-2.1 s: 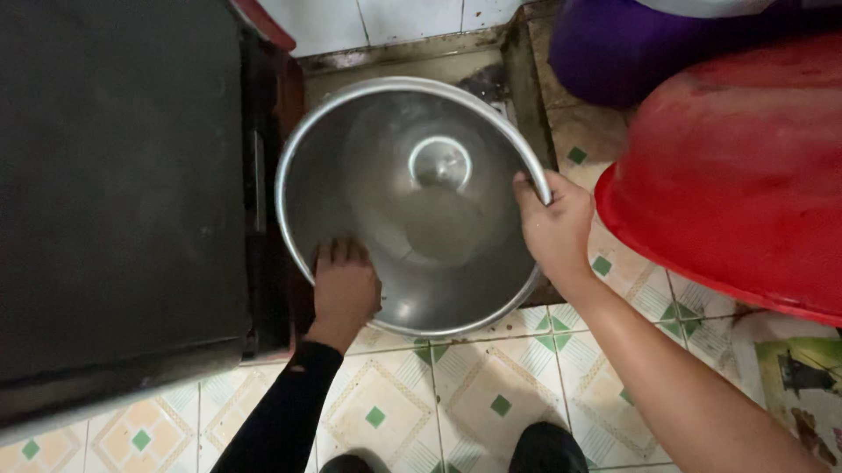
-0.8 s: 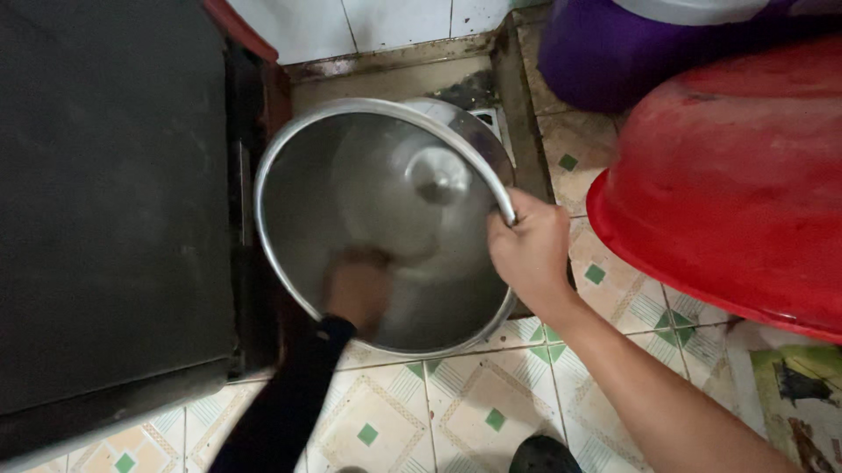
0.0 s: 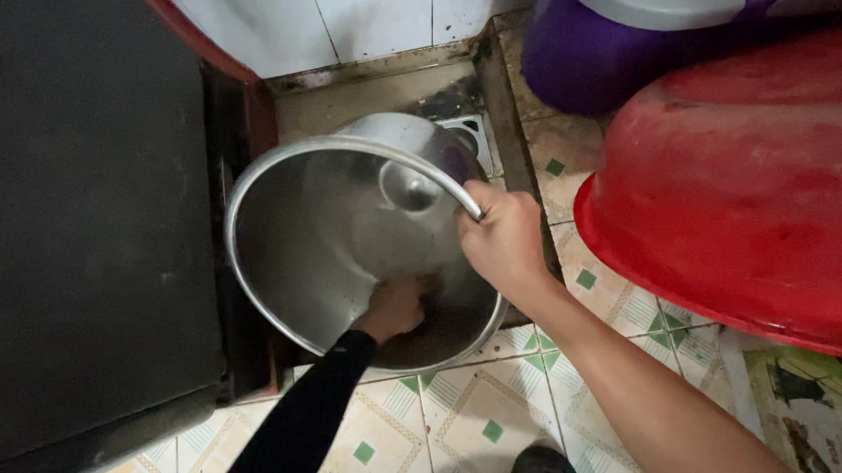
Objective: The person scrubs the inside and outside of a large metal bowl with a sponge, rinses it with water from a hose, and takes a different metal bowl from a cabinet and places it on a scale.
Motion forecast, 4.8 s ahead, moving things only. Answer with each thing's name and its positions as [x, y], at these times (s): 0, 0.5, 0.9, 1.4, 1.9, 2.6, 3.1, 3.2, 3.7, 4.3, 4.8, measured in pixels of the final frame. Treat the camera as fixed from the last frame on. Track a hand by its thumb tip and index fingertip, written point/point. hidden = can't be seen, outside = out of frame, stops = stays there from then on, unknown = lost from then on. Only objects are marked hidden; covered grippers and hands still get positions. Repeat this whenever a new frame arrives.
large stainless steel bowl: [371, 244] [367, 250] [368, 248] [366, 247] [374, 249] [381, 247] [373, 243] [390, 231] [385, 235] [397, 196] [387, 219]
brown scouring sponge: [424, 294] [397, 282] [447, 267] [391, 263] [354, 231] [357, 285] [418, 309] [431, 315] [497, 278] [486, 279] [441, 320]
left hand: [406, 302]/[422, 285] [408, 296]/[404, 293] [448, 280]/[448, 267] [402, 282]/[405, 266] [372, 251]/[370, 254] [379, 283]/[381, 258] [485, 247]/[497, 241] [444, 295]/[449, 278] [510, 296]/[502, 267] [491, 310]/[489, 268] [457, 328]/[459, 303]
right hand: [469, 214]/[473, 220] [460, 213]/[458, 218] [461, 210]/[458, 209] [467, 209]/[467, 214] [475, 207]/[471, 209] [489, 209]/[479, 208] [487, 210]/[477, 209] [496, 198]/[486, 198] [472, 190]/[482, 215] [491, 210]/[505, 203] [474, 166]/[489, 188]

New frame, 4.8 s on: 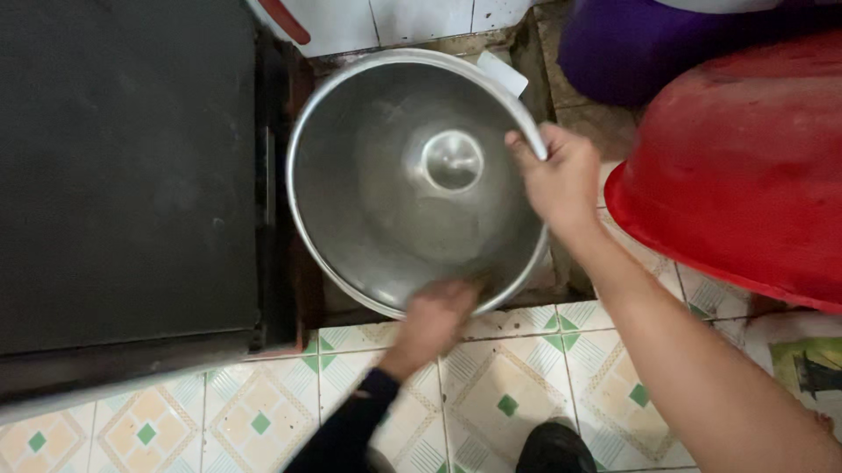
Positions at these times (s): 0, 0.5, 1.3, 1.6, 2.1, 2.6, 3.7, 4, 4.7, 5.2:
large stainless steel bowl: [420, 184] [402, 188] [398, 198] [408, 197] [412, 199] [401, 207] [404, 161] [407, 204] [396, 207] [387, 201]
brown scouring sponge: [463, 289] [510, 262] [481, 254] [412, 245] [350, 207] hidden [503, 245] [380, 264] [442, 283] [346, 200]
left hand: [478, 298]/[482, 273] [525, 287]/[512, 237] [489, 250]/[489, 231] [433, 257]/[422, 239] [367, 241]/[365, 218] [511, 246]/[515, 235] [519, 266]/[512, 221] [392, 299]/[401, 277] [452, 278]/[456, 254] [355, 234]/[364, 207]
right hand: [508, 136]/[520, 159] [516, 182]/[515, 189] [508, 176]/[503, 176] [522, 178]/[521, 186] [512, 166]/[517, 189] [512, 179]/[507, 182] [515, 168]/[515, 161] [524, 185]/[518, 182] [509, 188]/[505, 190] [493, 188]/[494, 191]

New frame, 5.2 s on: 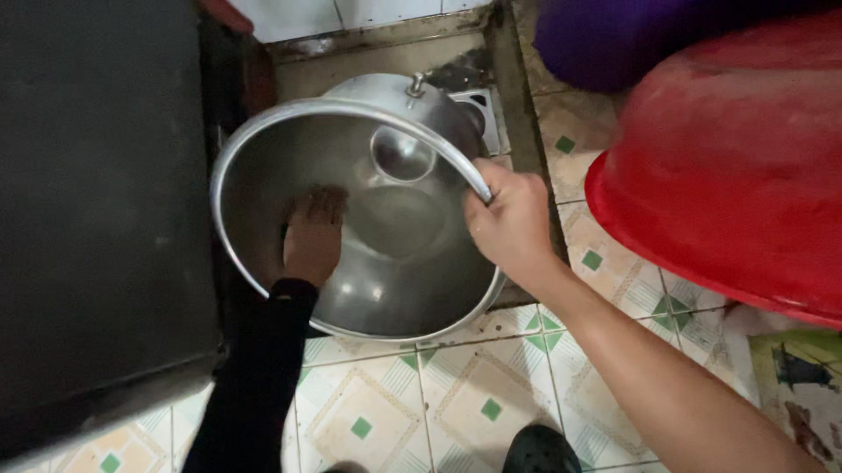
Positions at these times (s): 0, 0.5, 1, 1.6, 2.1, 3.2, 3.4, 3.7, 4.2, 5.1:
large stainless steel bowl: [362, 213] [361, 205] [373, 203] [373, 211] [370, 224] [364, 207] [366, 210] [376, 210] [381, 189] [395, 195]
brown scouring sponge: [322, 204] [463, 267] [477, 269] [494, 271] [372, 269] [414, 287] [415, 301] [325, 184] [355, 220] [429, 313]
left hand: [333, 239]/[341, 209] [457, 266]/[465, 243] [488, 246]/[497, 245] [481, 255]/[488, 247] [396, 281]/[392, 246] [419, 290]/[424, 264] [414, 300]/[424, 278] [338, 215]/[342, 187] [505, 184]/[507, 178] [447, 333]/[451, 298]
right hand: [476, 195]/[478, 199] [479, 183]/[472, 179] [497, 188]/[492, 183] [495, 188]/[492, 191] [481, 199]/[484, 204] [473, 180]/[478, 185] [478, 185]/[480, 189] [489, 183]/[494, 185] [502, 172]/[500, 164] [472, 134]/[511, 160]

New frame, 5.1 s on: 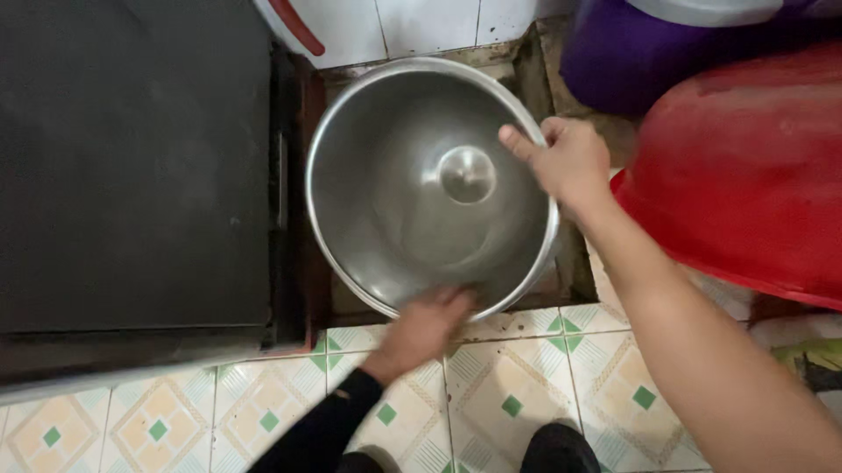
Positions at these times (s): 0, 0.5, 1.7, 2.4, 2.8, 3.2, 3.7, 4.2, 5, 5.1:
large stainless steel bowl: [433, 189] [419, 182] [410, 204] [416, 192] [414, 197] [412, 189] [414, 195] [412, 179] [434, 176] [430, 174]
brown scouring sponge: [458, 297] [508, 247] [336, 206] [372, 170] [465, 162] [474, 185] [460, 166] [496, 224] [436, 288] [407, 280]
left hand: [474, 315]/[478, 284] [518, 258]/[507, 224] [385, 244]/[379, 228] [375, 198]/[376, 185] [472, 161]/[472, 158] [477, 199]/[480, 180] [462, 177]/[457, 167] [504, 231]/[499, 220] [434, 305]/[452, 282] [405, 298]/[420, 284]
right hand: [503, 136]/[537, 161] [508, 179]/[508, 178] [506, 175]/[508, 192] [515, 163]/[520, 183] [518, 179]/[520, 186] [517, 175]/[525, 184] [518, 180]/[522, 186] [520, 157]/[514, 155] [519, 106]/[542, 137] [512, 84]/[533, 119]

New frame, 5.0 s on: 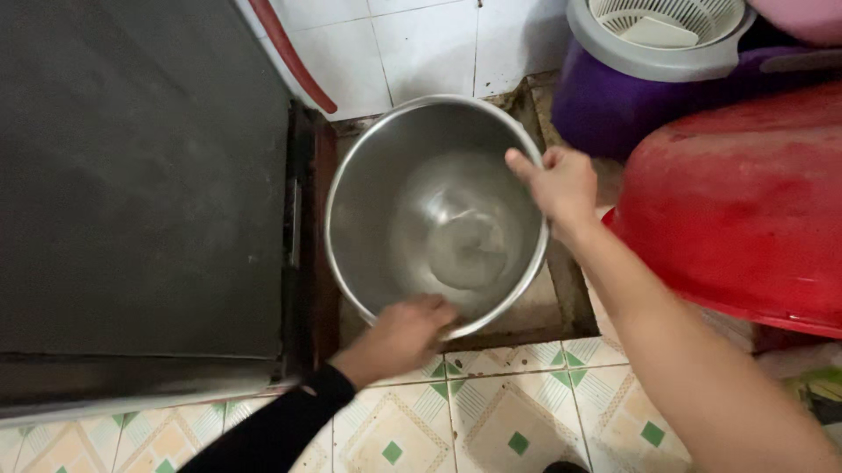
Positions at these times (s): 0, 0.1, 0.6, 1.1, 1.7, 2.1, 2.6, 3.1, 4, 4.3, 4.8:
large stainless steel bowl: [437, 217] [433, 216] [425, 210] [426, 207] [422, 202] [448, 220] [449, 203] [434, 221] [443, 215] [428, 212] [425, 213]
brown scouring sponge: [441, 322] [413, 315] [460, 303] [502, 266] [492, 270] [393, 302] [349, 200] [413, 158] [449, 178] [436, 156] [438, 167]
left hand: [439, 338]/[456, 316] [412, 332]/[426, 319] [467, 313]/[474, 287] [497, 282]/[501, 259] [493, 284]/[494, 254] [390, 315]/[408, 303] [337, 208]/[348, 187] [428, 163]/[427, 155] [463, 218]/[454, 164] [424, 115]/[417, 118] [440, 192]/[444, 160]
right hand: [512, 154]/[535, 181] [504, 136]/[525, 165] [507, 165]/[527, 188] [505, 215]/[516, 229] [492, 229]/[509, 245] [529, 153]/[554, 130] [439, 253]/[448, 242] [458, 123]/[462, 183] [476, 137]/[463, 143] [484, 214]/[483, 200] [499, 210]/[495, 192]

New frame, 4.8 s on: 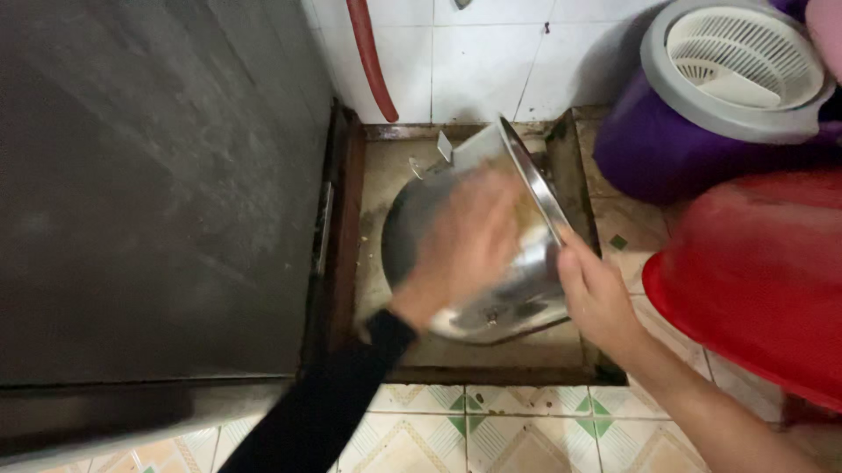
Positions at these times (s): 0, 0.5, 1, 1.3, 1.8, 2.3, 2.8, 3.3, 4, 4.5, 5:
large stainless steel bowl: [476, 239] [493, 237] [482, 231] [482, 241] [487, 247] [480, 236] [490, 228] [488, 240] [487, 223] [499, 231] [497, 226]
brown scouring sponge: [507, 197] [539, 246] [513, 181] [505, 194] [526, 225] [503, 164] [486, 179] [514, 270] [485, 153] [459, 213] [433, 212]
left hand: [507, 224]/[514, 189] [547, 312]/[560, 262] [521, 209]/[524, 162] [491, 205]/[503, 175] [550, 292]/[546, 234] [516, 185]/[510, 154] [496, 212]/[484, 166] [499, 317]/[525, 274] [487, 163]/[469, 121] [460, 235]/[454, 199] [430, 244]/[429, 191]
right hand: [562, 249]/[552, 227] [576, 174]/[539, 179] [573, 229]/[564, 259] [576, 263]/[573, 292] [566, 164]/[535, 199] [548, 235]/[545, 259] [537, 288]/[532, 271] [553, 175]/[532, 216] [524, 276]/[523, 281] [550, 148]/[546, 185] [532, 138]/[538, 167]

